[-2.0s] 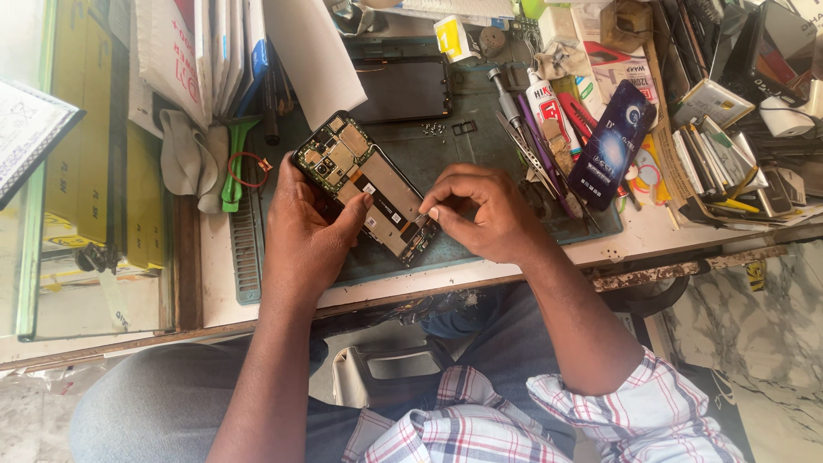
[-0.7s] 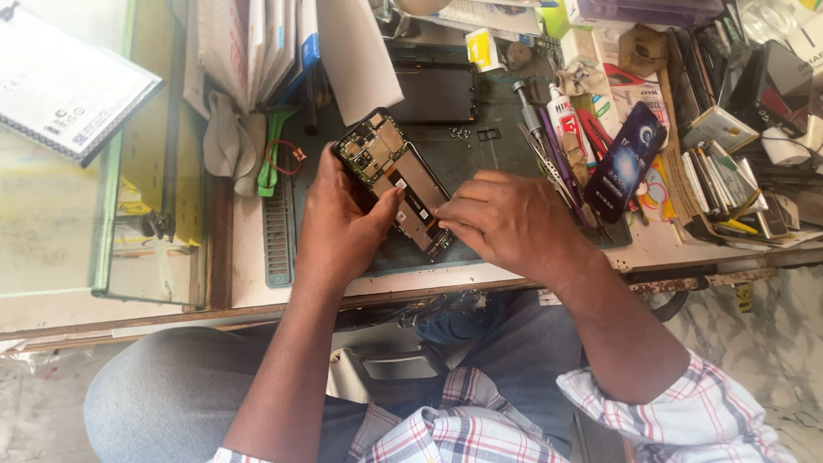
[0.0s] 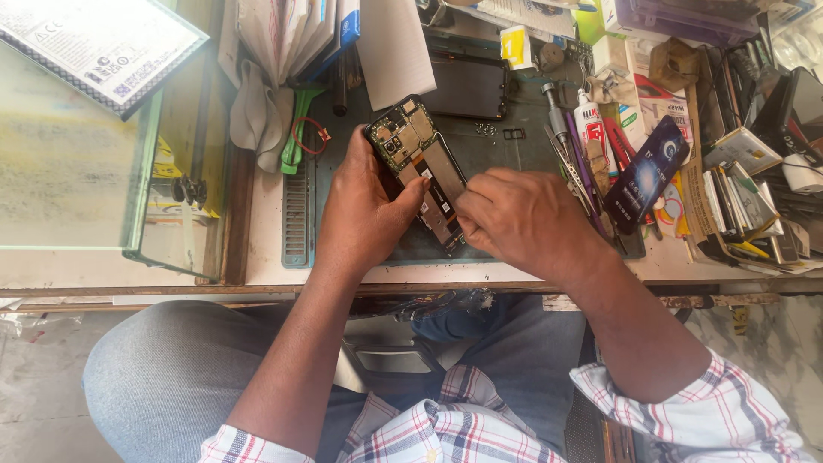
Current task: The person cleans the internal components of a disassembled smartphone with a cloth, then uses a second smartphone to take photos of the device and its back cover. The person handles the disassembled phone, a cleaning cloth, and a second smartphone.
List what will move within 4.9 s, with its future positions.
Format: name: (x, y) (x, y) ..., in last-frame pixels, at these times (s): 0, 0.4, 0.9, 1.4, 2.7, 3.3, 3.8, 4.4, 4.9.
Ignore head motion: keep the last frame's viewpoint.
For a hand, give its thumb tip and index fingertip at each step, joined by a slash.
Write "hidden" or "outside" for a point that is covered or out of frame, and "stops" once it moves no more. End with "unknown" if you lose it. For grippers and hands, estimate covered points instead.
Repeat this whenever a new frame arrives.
small black piece: hidden hidden hidden hidden (495, 223) (530, 237) stops
left hand: (424, 178)/(395, 145) (425, 177)/(395, 144) (423, 176)/(394, 141) (423, 176)/(394, 142) (420, 179)/(393, 142) (418, 179)/(390, 151) (420, 179)/(391, 151) (417, 176)/(392, 139) (404, 165)/(390, 137)
right hand: (465, 223)/(473, 214) (469, 219)/(476, 209) (472, 232)/(479, 218) (491, 236)/(499, 221) (511, 224)/(513, 223) (544, 234)/(548, 235) (520, 244)/(539, 243) (534, 243)/(543, 237) (543, 232)/(544, 227)

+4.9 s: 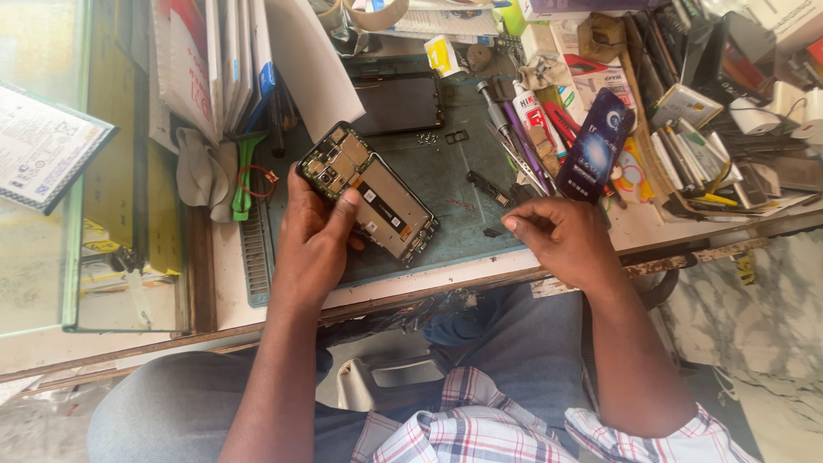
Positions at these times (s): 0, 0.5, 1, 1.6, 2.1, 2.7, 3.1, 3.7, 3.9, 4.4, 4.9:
disassembled smartphone: (368, 193) (365, 195) (361, 193) (383, 181) (388, 186) (391, 188) stops
left hand: (352, 189)/(336, 166) (338, 186)/(336, 166) (328, 175)/(322, 161) (369, 151)/(362, 157) (371, 166)/(342, 156) (369, 162)/(347, 157) (371, 221)/(347, 200) (365, 244)/(346, 222) stops

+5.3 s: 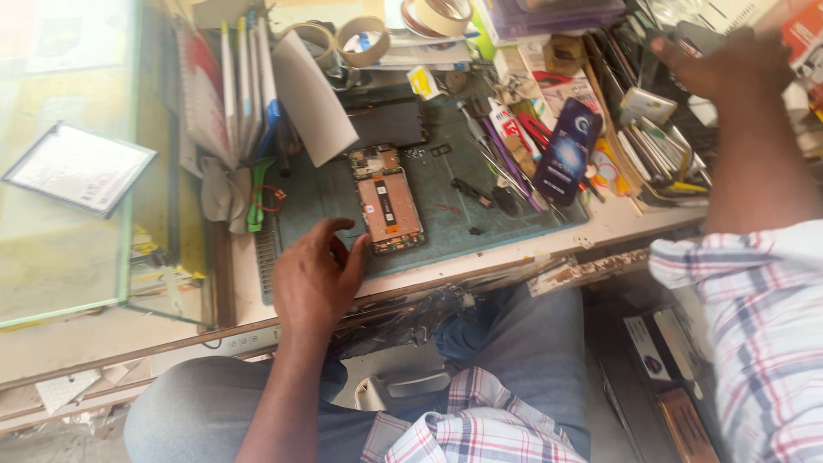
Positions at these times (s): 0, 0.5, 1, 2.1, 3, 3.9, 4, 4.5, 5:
smartphone in black case: (701, 46) (756, 18) (738, 198) (500, 295) (487, 300) stops
left hand: (365, 238)/(349, 227) (369, 240)/(352, 227) (383, 254)/(364, 231) (385, 256)/(365, 238) stops
right hand: (654, 48)/(741, 43) (687, 49)/(732, 21) (701, 247)/(720, 203) (590, 307)/(489, 272) (565, 313)/(475, 280) (552, 314)/(473, 281) (549, 314)/(472, 282) (547, 315)/(473, 282) (507, 329)/(473, 281)

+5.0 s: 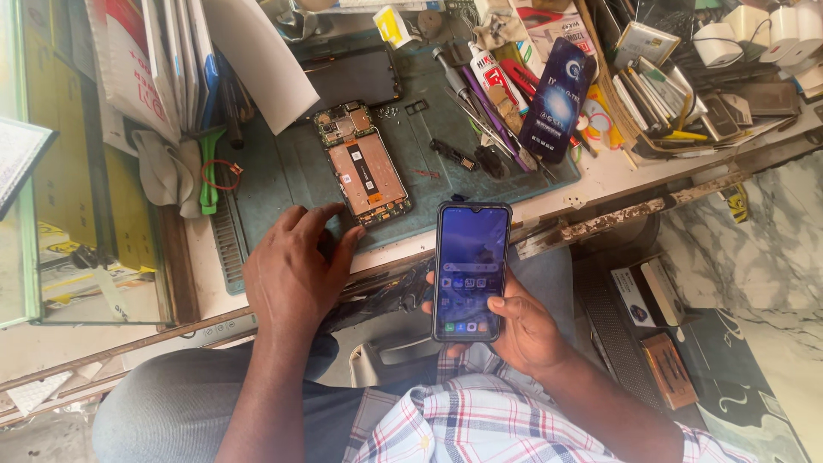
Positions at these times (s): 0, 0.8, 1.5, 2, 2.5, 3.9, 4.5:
disassembled smartphone: (361, 165) (361, 165) (361, 165) (361, 165) (361, 165) (392, 151) (391, 151)
smartphone in black case: (471, 271) (479, 265) (493, 269) (521, 199) (508, 151) (501, 149) (501, 149)
left hand: (359, 232)/(336, 212) (359, 232)/(337, 209) (358, 232)/(336, 211) (361, 231)/(338, 210) (364, 232)/(340, 208) (427, 208)/(374, 169) (410, 209)/(382, 184)
right hand: (494, 300)/(457, 251) (486, 291)/(463, 261) (495, 277)/(467, 274) (574, 224)/(495, 187) (556, 171)/(488, 139) (552, 162)/(479, 141) (554, 161)/(480, 141)

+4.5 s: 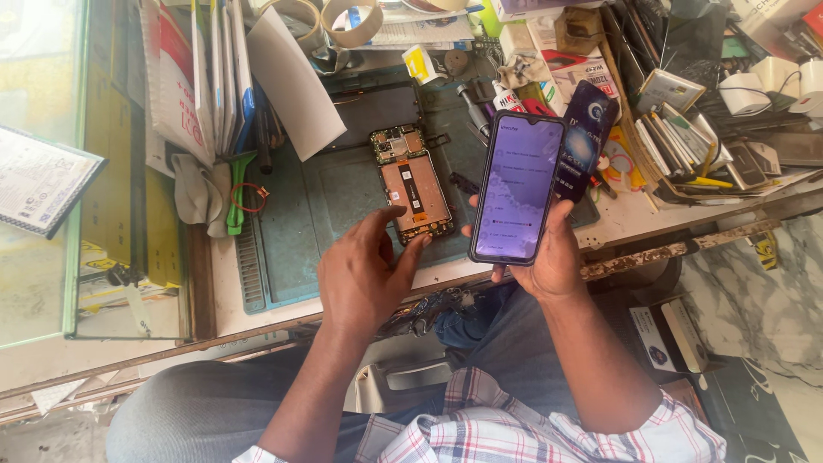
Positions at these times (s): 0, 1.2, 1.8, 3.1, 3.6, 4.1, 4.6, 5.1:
smartphone in black case: (518, 188) (472, 211) (478, 209) (506, 194) (504, 195) (501, 194) (497, 194) (479, 207)
left hand: (425, 242)/(400, 216) (483, 324)/(449, 208) (478, 305)/(434, 198) (445, 267)/(420, 285) (448, 265)/(419, 288) (448, 265)/(419, 287) (452, 272)/(423, 281) (455, 284)/(426, 247)
right hand: (572, 204)/(499, 177) (515, 223)/(479, 186) (529, 218)/(478, 187) (554, 202)/(491, 180) (554, 202)/(491, 177) (548, 202)/(487, 179) (543, 208)/(492, 179) (524, 223)/(480, 196)

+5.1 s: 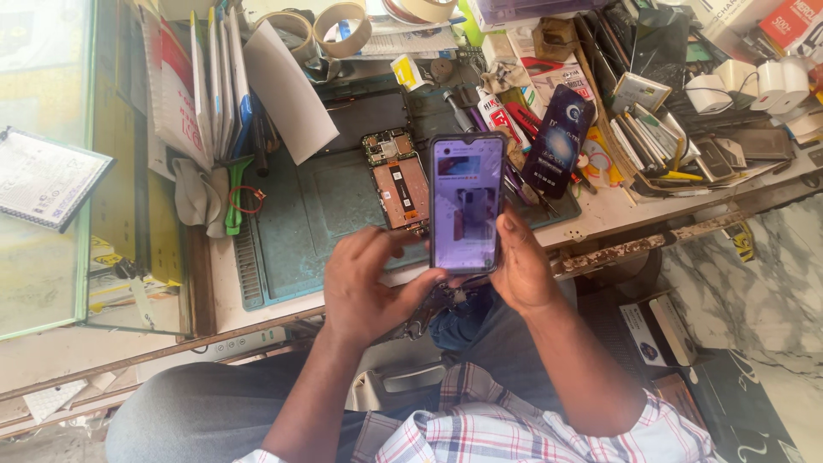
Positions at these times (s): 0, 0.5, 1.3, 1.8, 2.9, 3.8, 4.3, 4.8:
smartphone in black case: (467, 203) (451, 223) (450, 225) (445, 226) (438, 237) stops
left hand: (446, 275)/(417, 242) (446, 321)/(409, 224) (439, 324)/(409, 225) (437, 326)/(404, 226) (431, 336)/(397, 241) stops
right hand: (509, 216)/(467, 193) (480, 258)/(454, 210) (481, 277)/(453, 211) (474, 277)/(463, 202) (468, 291)/(457, 211) (462, 294)/(459, 214) (463, 289)/(458, 211) (455, 284)/(453, 216)

